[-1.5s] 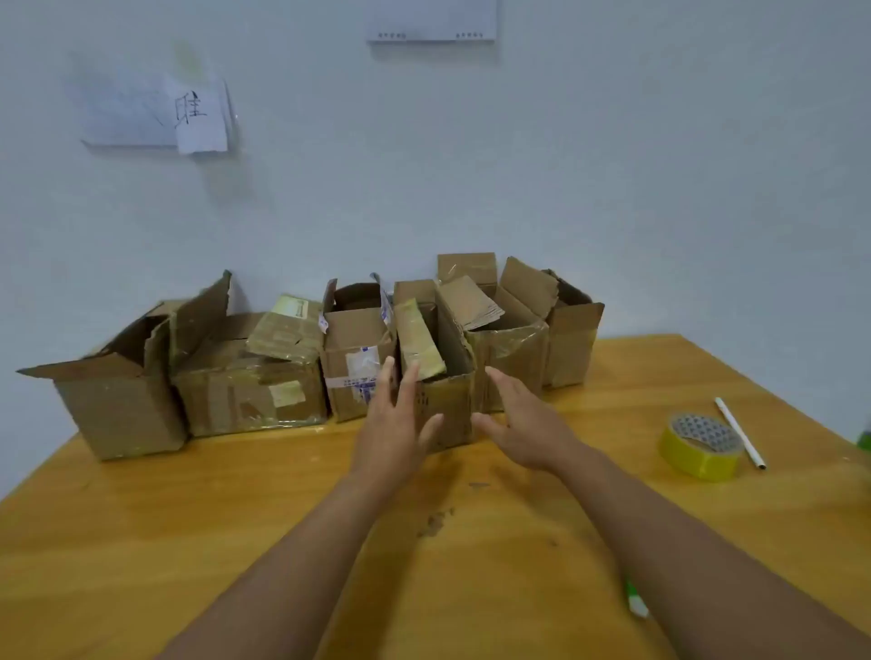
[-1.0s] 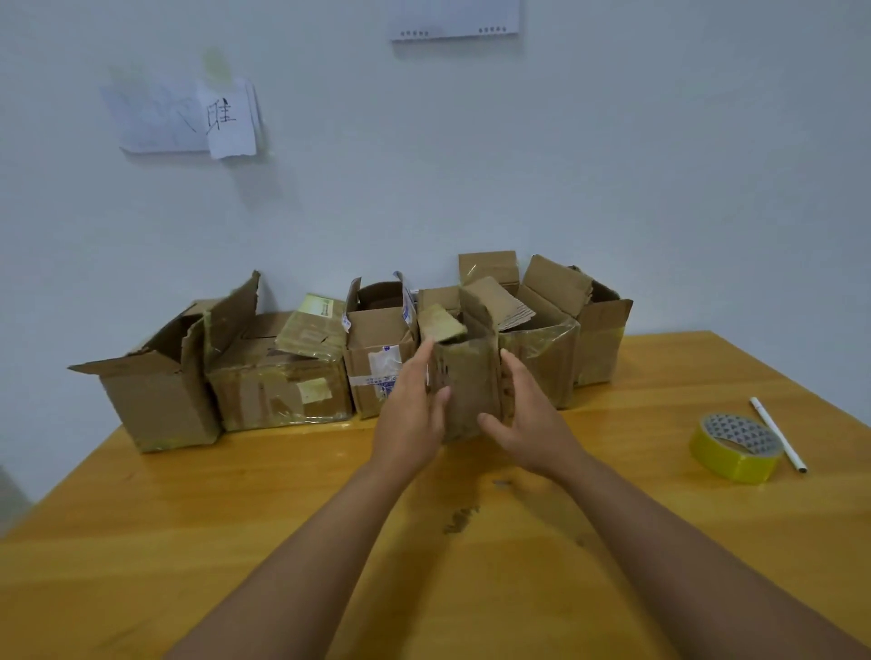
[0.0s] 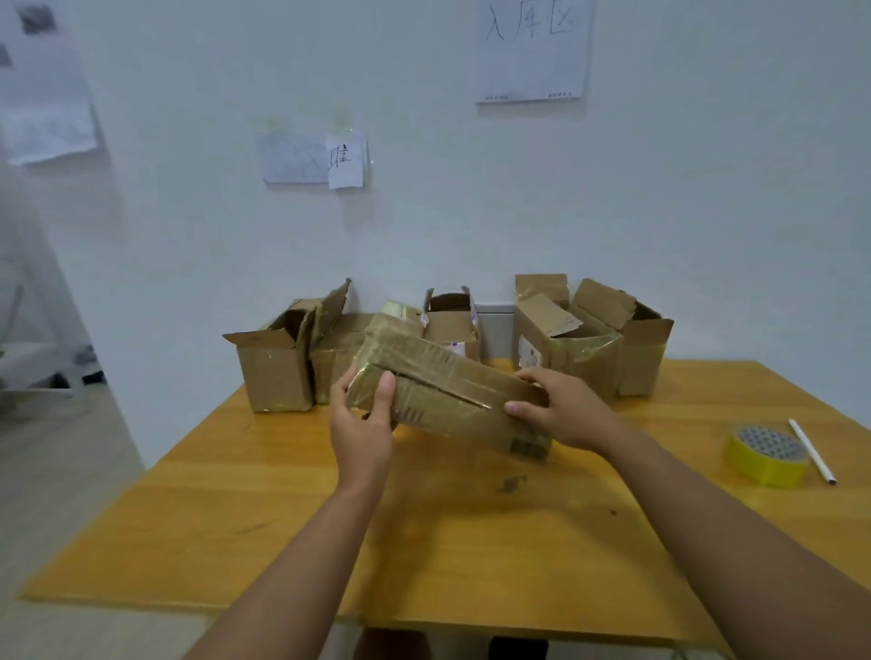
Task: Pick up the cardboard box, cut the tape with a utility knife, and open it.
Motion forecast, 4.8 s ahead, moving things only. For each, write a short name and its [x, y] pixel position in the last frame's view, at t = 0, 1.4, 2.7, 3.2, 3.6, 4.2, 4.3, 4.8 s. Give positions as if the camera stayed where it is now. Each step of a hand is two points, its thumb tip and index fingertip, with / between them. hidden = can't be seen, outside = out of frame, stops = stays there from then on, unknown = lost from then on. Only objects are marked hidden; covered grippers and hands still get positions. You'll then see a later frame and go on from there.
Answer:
narrow taped cardboard box: [449, 399] [446, 385] [539, 367] [533, 384] stops
green utility knife: hidden hidden hidden [642, 425] [612, 377] [593, 359] [587, 351] [566, 350]
left hand: [390, 371]/[363, 362] [404, 331]/[323, 320] [546, 432]/[542, 392] [533, 444]/[523, 394] [529, 463]/[511, 401] [532, 352]/[520, 302] [530, 350]/[519, 301] [524, 345]/[511, 297]
right hand: [505, 406]/[509, 379] [515, 372]/[534, 362] [667, 501]/[676, 500] [620, 423]/[617, 420] [590, 378]/[583, 381] [581, 375]/[565, 362] [583, 372]/[569, 354] [576, 357]/[549, 365]

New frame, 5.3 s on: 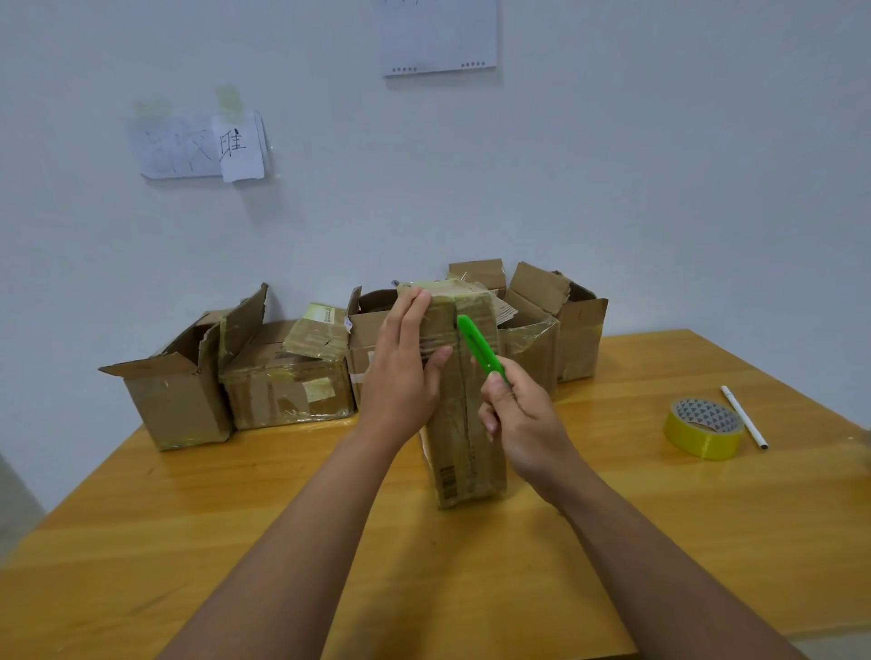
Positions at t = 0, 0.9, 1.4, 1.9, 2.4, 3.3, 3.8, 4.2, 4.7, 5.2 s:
narrow taped cardboard box: [459, 395] [449, 390] [447, 390] [446, 384] [450, 373] [382, 317] [398, 361] [407, 367] [420, 336] [369, 453]
green utility knife: [482, 348] [467, 344] [465, 351] [465, 397] [470, 448] [505, 449] [458, 368] [467, 362] [510, 321] [450, 325]
left hand: [446, 345]/[424, 291] [445, 341]/[427, 287] [431, 335]/[424, 290] [440, 341]/[419, 283] [452, 398]/[403, 352] [368, 318]/[361, 324] [391, 361]/[370, 354] [427, 398]/[391, 356] [416, 351]/[369, 300] [393, 425]/[380, 436]
right hand: [487, 371]/[468, 363] [458, 354]/[467, 307] [460, 362]/[463, 328] [462, 403]/[462, 370] [469, 456]/[468, 422] [494, 457]/[496, 411] [419, 399]/[457, 384] [424, 391]/[465, 380] [456, 352]/[488, 337] [432, 332]/[440, 357]

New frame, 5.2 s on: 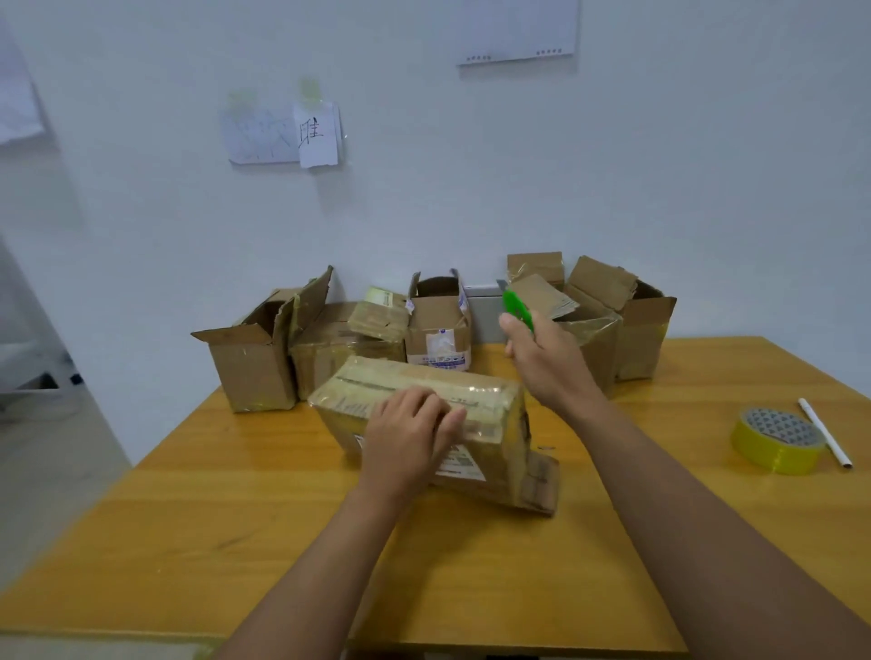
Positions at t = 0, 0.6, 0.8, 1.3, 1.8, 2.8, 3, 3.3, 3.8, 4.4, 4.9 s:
green utility knife: [520, 312] [545, 392] [550, 404] [539, 386] [533, 394] [536, 381] [537, 384] [549, 418] [535, 422] [569, 415] [536, 375]
left hand: [459, 404]/[442, 414] [511, 419]/[481, 406] [512, 419]/[488, 408] [515, 421]/[487, 410] [513, 419]/[486, 409] [498, 386]/[491, 399] [499, 382]/[487, 402] [494, 374]/[487, 395] [494, 377]/[485, 397] [499, 380]/[487, 396] [487, 398]/[491, 407]
right hand: [502, 317]/[507, 342] [533, 395]/[533, 388] [542, 406]/[534, 400] [526, 384]/[522, 383] [525, 393]/[515, 390] [535, 381]/[527, 373] [535, 384]/[529, 377] [551, 414]/[545, 394] [538, 415]/[531, 404] [566, 410]/[565, 390] [506, 389]/[519, 387]

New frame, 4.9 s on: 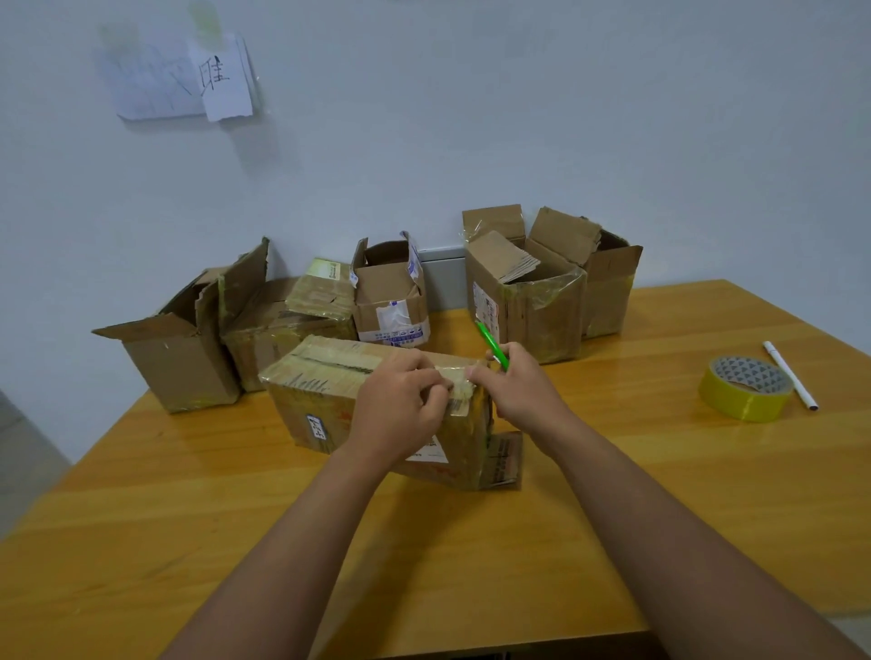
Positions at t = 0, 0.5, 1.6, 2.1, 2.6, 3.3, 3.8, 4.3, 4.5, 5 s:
narrow taped cardboard box: [374, 411] [378, 413] [381, 411] [380, 413] [378, 413] [385, 420] [371, 412] [444, 416] [460, 415] [490, 400]
green utility knife: [494, 346] [494, 350] [508, 394] [510, 376] [523, 365] [499, 353] [471, 364] [496, 333] [513, 329] [538, 365]
left hand: [439, 378]/[447, 386] [450, 372]/[469, 348] [448, 360]/[460, 353] [449, 362]/[461, 353] [450, 359]/[463, 350] [372, 368]/[362, 347] [375, 377]/[353, 350] [408, 438]/[427, 398] [431, 438]/[441, 393] [494, 429]/[503, 373]
right hand: [462, 364]/[478, 360] [476, 354]/[479, 379] [505, 389]/[489, 380] [509, 383]/[500, 363] [525, 369]/[516, 352] [462, 369]/[481, 366] [461, 368]/[464, 378] [457, 362]/[481, 344] [473, 359]/[496, 344] [527, 376]/[522, 371]

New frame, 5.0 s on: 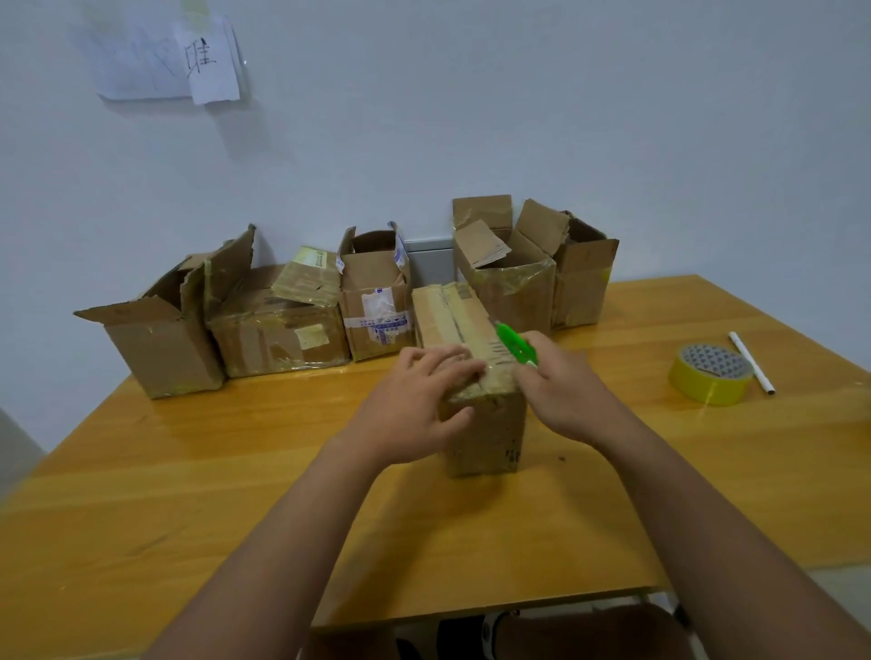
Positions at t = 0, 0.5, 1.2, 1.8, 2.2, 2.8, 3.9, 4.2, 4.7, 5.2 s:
green utility knife: [519, 347] [514, 382] [523, 359] [517, 366] [521, 366] [532, 396] [498, 413] [492, 408] [483, 413] [483, 424]
left hand: [476, 408]/[486, 355] [480, 411]/[480, 358] [479, 409]/[480, 359] [467, 368]/[475, 372] [471, 412]/[489, 378] [473, 386]/[495, 368] [468, 371]/[494, 372] [467, 369]/[493, 371] [457, 363]/[474, 364] [461, 358]/[475, 360]
right hand: [508, 358]/[503, 353] [506, 383]/[497, 361] [523, 343]/[511, 353] [512, 367]/[509, 354] [515, 364]/[511, 352] [518, 389]/[528, 392] [489, 407]/[485, 391] [484, 407]/[480, 390] [476, 409]/[472, 389] [474, 419]/[470, 400]

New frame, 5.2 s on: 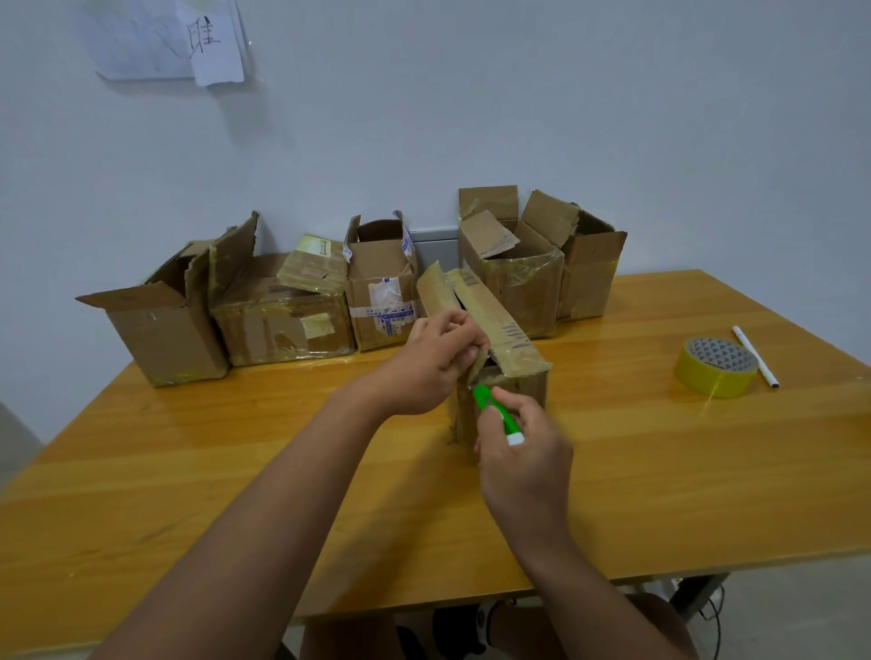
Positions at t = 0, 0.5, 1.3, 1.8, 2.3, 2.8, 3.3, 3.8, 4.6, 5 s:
narrow taped cardboard box: [483, 365] [493, 368] [493, 368] [492, 370] [491, 369] [492, 370] [493, 366] [500, 365] [487, 370] [464, 364]
green utility knife: [498, 414] [567, 362] [560, 350] [532, 393] [530, 388] [566, 381] [550, 346] [594, 332] [597, 335] [603, 358]
left hand: [474, 348]/[487, 350] [493, 358]/[501, 348] [509, 356]/[527, 334] [509, 353]/[525, 328] [508, 353]/[520, 329] [507, 350]/[516, 326] [509, 354]/[501, 344] [462, 329]/[455, 344] [506, 388]/[480, 370] [456, 372]/[421, 351]
right hand: [489, 408]/[484, 390] [560, 369]/[561, 333] [557, 353]/[559, 326] [542, 402]/[539, 384] [535, 394]/[539, 385] [572, 390]/[574, 380] [508, 364]/[544, 363] [554, 340]/[570, 350] [535, 348]/[571, 332] [560, 347]/[574, 359]

